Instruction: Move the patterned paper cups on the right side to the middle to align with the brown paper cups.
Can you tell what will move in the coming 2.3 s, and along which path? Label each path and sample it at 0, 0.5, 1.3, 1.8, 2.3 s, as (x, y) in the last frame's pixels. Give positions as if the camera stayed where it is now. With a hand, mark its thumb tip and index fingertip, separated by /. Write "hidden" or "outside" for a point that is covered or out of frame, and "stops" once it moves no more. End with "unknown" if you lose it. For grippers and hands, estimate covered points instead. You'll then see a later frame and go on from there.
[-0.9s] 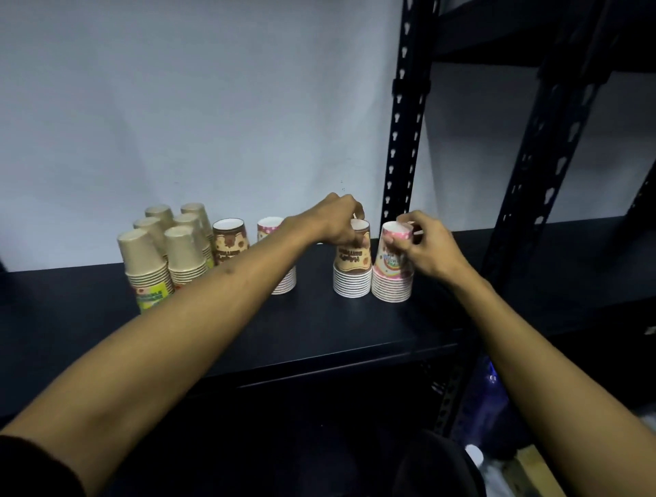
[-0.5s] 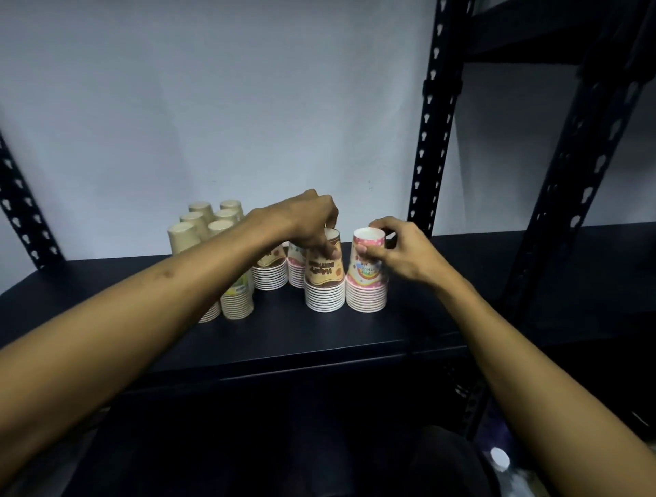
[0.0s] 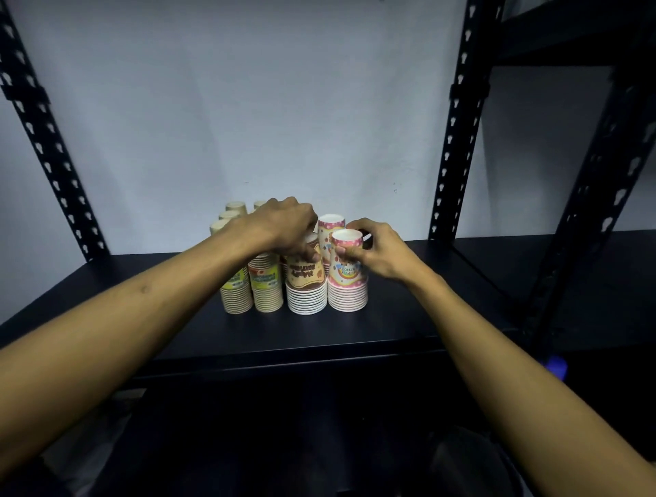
brown patterned paper cup stack: (305, 277) (297, 274) (297, 272) (291, 266) (291, 266)
left hand: (321, 258)/(305, 234) (314, 254)/(297, 231) (314, 254)/(298, 228) (330, 294)/(319, 268) (318, 389)/(295, 340)
right hand: (337, 249)/(346, 230) (331, 248)/(336, 229) (329, 247)/(337, 227) (345, 311)/(360, 290) (363, 352)/(361, 332)

